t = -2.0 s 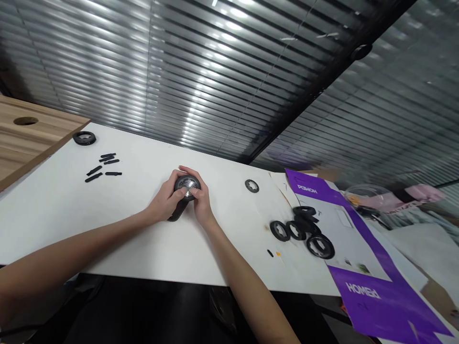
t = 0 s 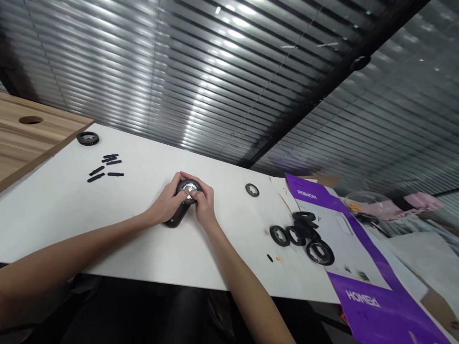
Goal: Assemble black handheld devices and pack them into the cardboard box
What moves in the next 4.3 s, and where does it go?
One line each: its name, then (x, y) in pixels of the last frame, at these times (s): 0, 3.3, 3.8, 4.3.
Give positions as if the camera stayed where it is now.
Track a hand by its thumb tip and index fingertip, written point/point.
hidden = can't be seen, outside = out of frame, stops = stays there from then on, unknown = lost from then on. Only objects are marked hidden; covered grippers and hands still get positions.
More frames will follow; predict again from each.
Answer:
black handheld device: (184, 201) (168, 174) stops
left hand: (188, 189)/(188, 187) (182, 167)/(171, 159) stops

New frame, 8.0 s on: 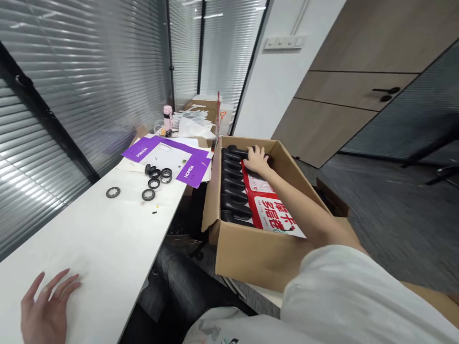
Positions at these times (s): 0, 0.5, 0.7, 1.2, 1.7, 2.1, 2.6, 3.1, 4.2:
black plastic ring cap: (166, 173) (166, 173) (159, 174) (126, 192) (52, 276) (52, 274) (57, 275) (56, 277) (62, 276)
left hand: (55, 281)/(49, 273) (66, 273)/(73, 271) (65, 271)/(78, 268) (60, 270)/(76, 261) (61, 275)/(70, 260) (65, 273)/(63, 256) (66, 271)/(74, 255) (60, 270)/(65, 260) (81, 277)/(71, 261)
right hand: (238, 164)/(245, 150) (169, 171)/(163, 165) (162, 180)/(156, 170) (129, 196)/(129, 180) (59, 292)/(59, 265) (62, 290)/(62, 262) (69, 286)/(70, 259) (62, 285)/(61, 262) (68, 260)/(68, 263)

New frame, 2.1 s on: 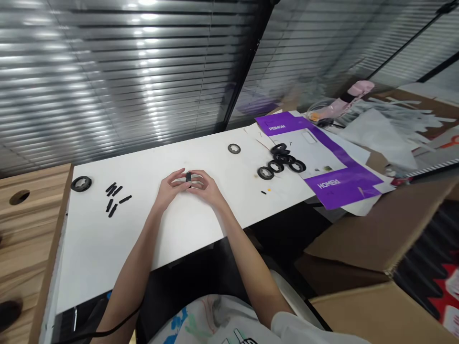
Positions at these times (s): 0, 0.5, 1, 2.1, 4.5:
left hand: (191, 184)/(186, 170) (192, 183)/(189, 175) (189, 179)/(185, 174) (196, 194)/(192, 178) (34, 277)/(33, 271)
right hand: (185, 191)/(187, 174) (188, 192)/(190, 176) (183, 188)/(184, 174) (193, 177)/(185, 177) unknown

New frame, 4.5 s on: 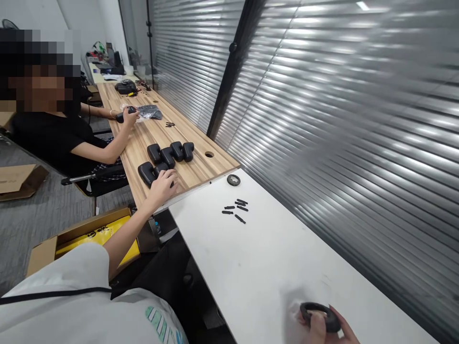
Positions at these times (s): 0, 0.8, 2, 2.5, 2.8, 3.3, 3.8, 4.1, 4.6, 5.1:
black plastic ring cap: hidden (308, 316) hidden hidden hidden (295, 320) (268, 304) (270, 305) (263, 302) (269, 307)
black handheld device: (164, 170) (181, 191) (220, 231) (222, 233) (226, 241) (245, 296) (236, 294) (236, 285) (229, 268) (238, 288)
left hand: (177, 182)/(179, 180) (188, 192)/(184, 194) (224, 213)/(230, 232) (223, 214)/(234, 235) (232, 225)/(244, 243) (268, 288)/(269, 276) (265, 278)/(266, 289) (265, 279)/(267, 281) (256, 268)/(262, 297) unknown

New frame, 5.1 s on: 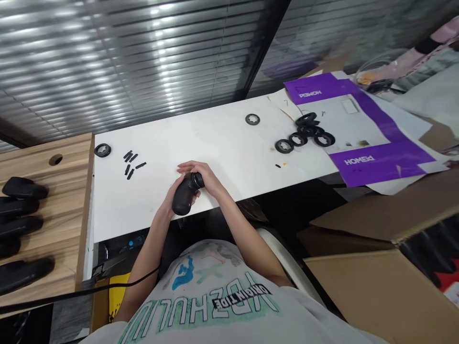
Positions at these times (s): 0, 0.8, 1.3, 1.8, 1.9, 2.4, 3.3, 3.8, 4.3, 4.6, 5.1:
black plastic ring cap: (198, 179) (197, 180) (194, 182) (194, 183) (195, 183) (203, 186) (195, 182) (188, 177) (194, 179) (196, 181) (192, 179)
right hand: (191, 171)/(179, 168) (183, 161)/(180, 179) (179, 159)/(176, 182) (183, 163)/(175, 179) (185, 162)/(177, 178) (189, 163)/(183, 181) (188, 160)/(179, 178) (184, 160)/(177, 163) (187, 169)/(177, 169) (183, 170)/(181, 178) (180, 164)/(179, 177)

